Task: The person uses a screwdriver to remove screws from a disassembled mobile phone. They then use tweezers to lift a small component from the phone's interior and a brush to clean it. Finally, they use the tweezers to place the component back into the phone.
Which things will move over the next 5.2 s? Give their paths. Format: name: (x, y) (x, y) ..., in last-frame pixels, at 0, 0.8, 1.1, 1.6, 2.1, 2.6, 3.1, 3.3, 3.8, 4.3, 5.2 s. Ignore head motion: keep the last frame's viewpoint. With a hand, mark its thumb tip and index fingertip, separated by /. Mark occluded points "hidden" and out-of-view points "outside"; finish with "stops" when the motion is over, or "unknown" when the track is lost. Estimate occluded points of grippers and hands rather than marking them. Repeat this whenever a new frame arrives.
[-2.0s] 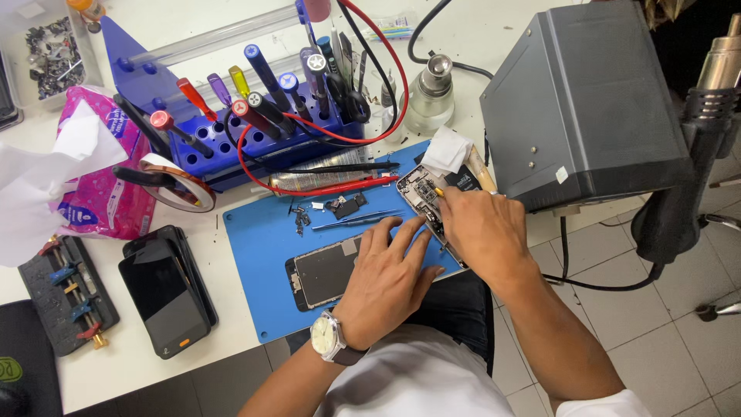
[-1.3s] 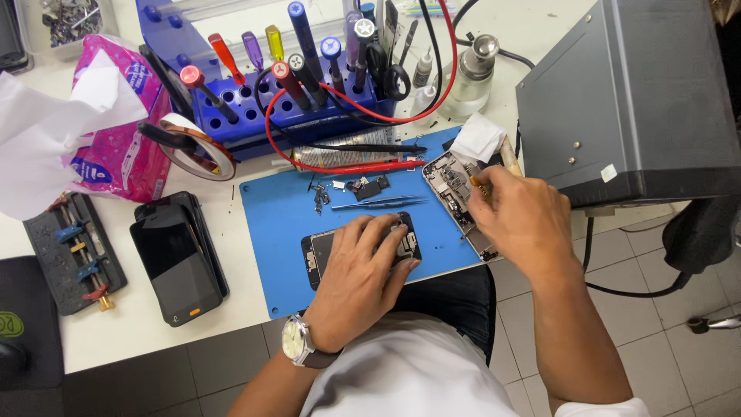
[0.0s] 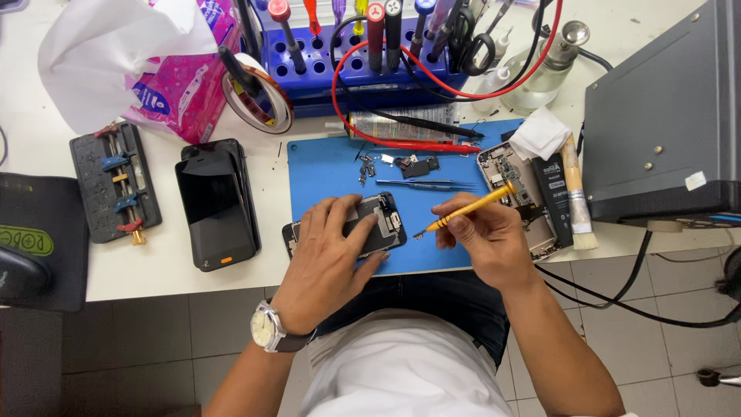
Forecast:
yellow precision screwdriver: (465, 210) (432, 203) (429, 203) (411, 215) (403, 218) (407, 212) (407, 217) (411, 217) (419, 220) stops
left hand: (381, 255)/(373, 221) (393, 256)/(393, 225) (392, 255)/(392, 224) (389, 256)/(389, 227) (389, 254)/(390, 226) (388, 251)/(390, 226) (390, 252)/(387, 219) (392, 254)/(389, 219) stops
right hand: (448, 221)/(437, 209) (412, 215)/(453, 167) (412, 215)/(445, 170) (396, 222)/(409, 194) (394, 224)/(397, 201) (402, 219)/(403, 191) (403, 222)/(401, 197) (409, 221)/(405, 197) (416, 222)/(410, 198) stops

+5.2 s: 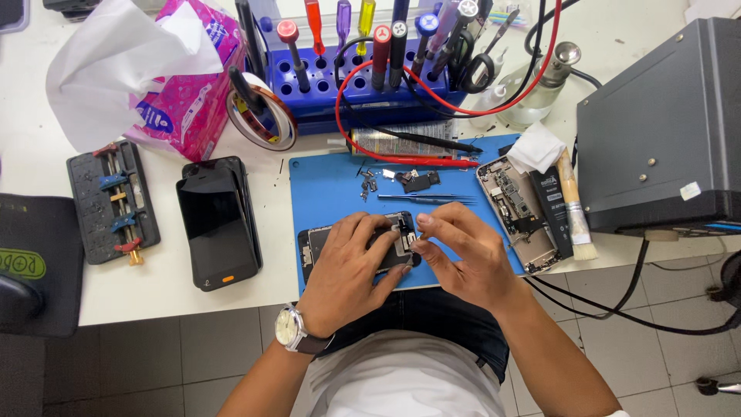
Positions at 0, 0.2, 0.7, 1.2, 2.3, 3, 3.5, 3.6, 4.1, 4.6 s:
yellow precision screwdriver: (421, 236) (422, 232) (424, 227) (427, 232) (453, 212) (457, 196) (449, 203) (448, 203) (441, 190) (419, 181)
left hand: (401, 267)/(397, 236) (401, 266)/(397, 234) (408, 263)/(400, 228) (403, 265)/(399, 234) (400, 261)/(395, 235) (394, 254)/(388, 232) (396, 248)/(391, 231) (397, 244)/(394, 233) (367, 212)/(365, 213) (339, 187)/(342, 181)
right hand: (423, 236)/(418, 213) (421, 235)/(415, 212) (425, 239)/(424, 215) (425, 237)/(422, 210) (447, 215)/(477, 171) (452, 190)/(489, 150) (442, 195)/(476, 157) (438, 197)/(472, 158) (434, 187)/(471, 144) (408, 185)/(444, 145)

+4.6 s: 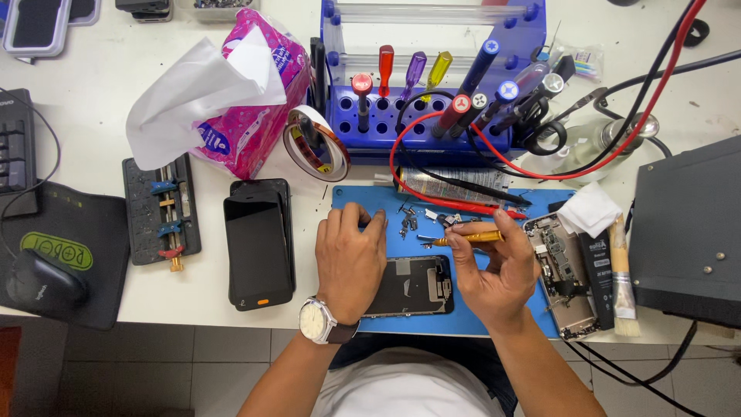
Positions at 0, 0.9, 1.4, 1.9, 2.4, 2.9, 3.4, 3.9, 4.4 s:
yellow precision screwdriver: (467, 239) (492, 276) (493, 273) (484, 278) (483, 276) (485, 276) (485, 274) (463, 279) (458, 284)
left hand: (379, 224)/(384, 217) (425, 288)/(428, 267) (435, 299)/(430, 270) stops
right hand: (454, 238)/(499, 208) (482, 272)/(523, 247) (484, 268)/(521, 244) (466, 271)/(496, 257) (471, 273)/(488, 254) (477, 272)/(499, 251) (476, 271)/(496, 250) (456, 281)/(466, 269) (461, 290)/(455, 277)

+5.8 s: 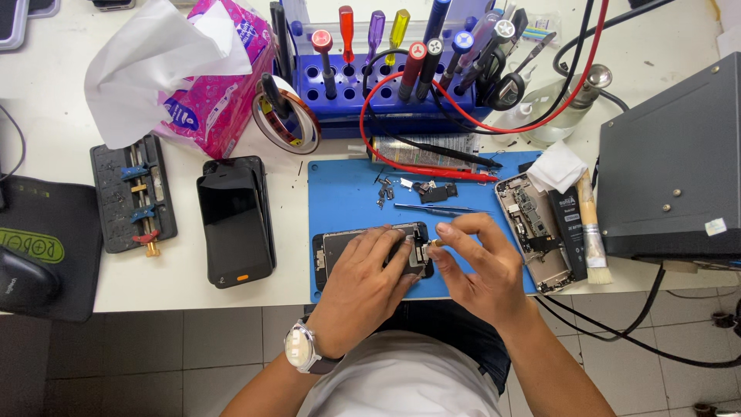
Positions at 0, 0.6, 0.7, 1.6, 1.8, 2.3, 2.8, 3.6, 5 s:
yellow precision screwdriver: (435, 242) (433, 242) (434, 240) (434, 240) (436, 239) (438, 239) (436, 238) (443, 236) (462, 224)
left hand: (416, 273)/(409, 240) (414, 274)/(411, 240) (414, 274)/(411, 240) (415, 274)/(411, 240) (415, 276)/(411, 240) (416, 275)/(417, 240) (417, 274)/(414, 240) (417, 274)/(410, 240) (412, 253)/(410, 245)
right hand: (444, 246)/(444, 228) (437, 248)/(438, 228) (438, 248)/(438, 228) (437, 250)/(438, 227) (439, 246)/(444, 221) (441, 244)/(441, 223) (440, 247)/(444, 222) (438, 245)/(444, 218) (457, 226)/(488, 184)

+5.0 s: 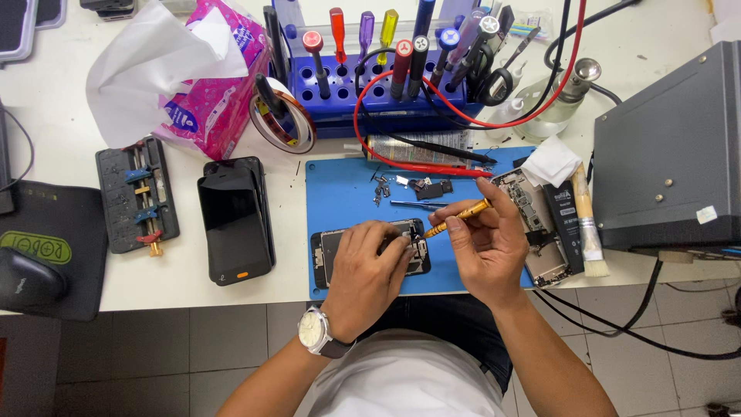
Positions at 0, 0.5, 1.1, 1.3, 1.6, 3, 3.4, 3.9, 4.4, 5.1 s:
yellow precision screwdriver: (456, 219) (456, 210) (456, 204) (467, 209) (473, 232) (448, 251) (427, 254) (430, 251) (428, 254) (427, 258)
left hand: (409, 249)/(406, 242) (362, 204)/(359, 205) (345, 199)/(348, 191) (351, 206)/(346, 194) (404, 264)/(394, 236) (403, 270)/(395, 238) (402, 272)/(395, 238) (401, 273)/(395, 239) (401, 273)/(395, 238) (407, 271)/(397, 240)
right hand: (452, 221)/(481, 179) (452, 209)/(484, 169) (453, 204)/(488, 168) (468, 209)/(505, 173) (474, 229)/(506, 196) (440, 250)/(454, 231) (427, 260)/(419, 251) (434, 259)/(428, 239) (433, 262)/(427, 237) (432, 265)/(431, 246)

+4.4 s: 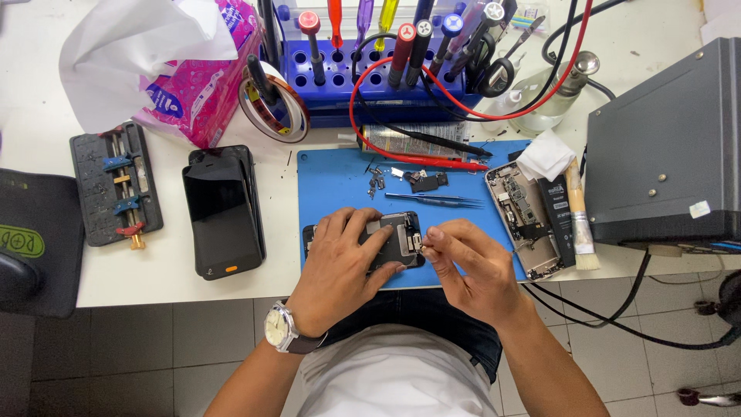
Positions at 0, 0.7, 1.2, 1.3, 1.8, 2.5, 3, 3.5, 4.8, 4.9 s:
yellow precision screwdriver: (425, 246) (424, 249) (438, 245) (434, 247) (444, 242) (481, 231) (465, 211) (423, 184) (445, 228) (445, 228)
left hand: (395, 265)/(389, 230) (402, 262)/(392, 231) (409, 257)/(408, 237) (408, 254)/(410, 238) (412, 250)/(416, 234) (422, 250)/(420, 241) (388, 221)/(385, 223) (341, 180)/(341, 176) (425, 247)/(415, 238) (424, 247)/(416, 240)
right hand: (429, 253)/(425, 228) (429, 256)/(428, 236) (432, 251)/(436, 227) (432, 249)/(437, 223) (441, 248)/(446, 220) (487, 232)/(518, 201) (469, 211)/(504, 178) (425, 185)/(450, 152) (437, 237)/(438, 220) (438, 237)/(438, 221)

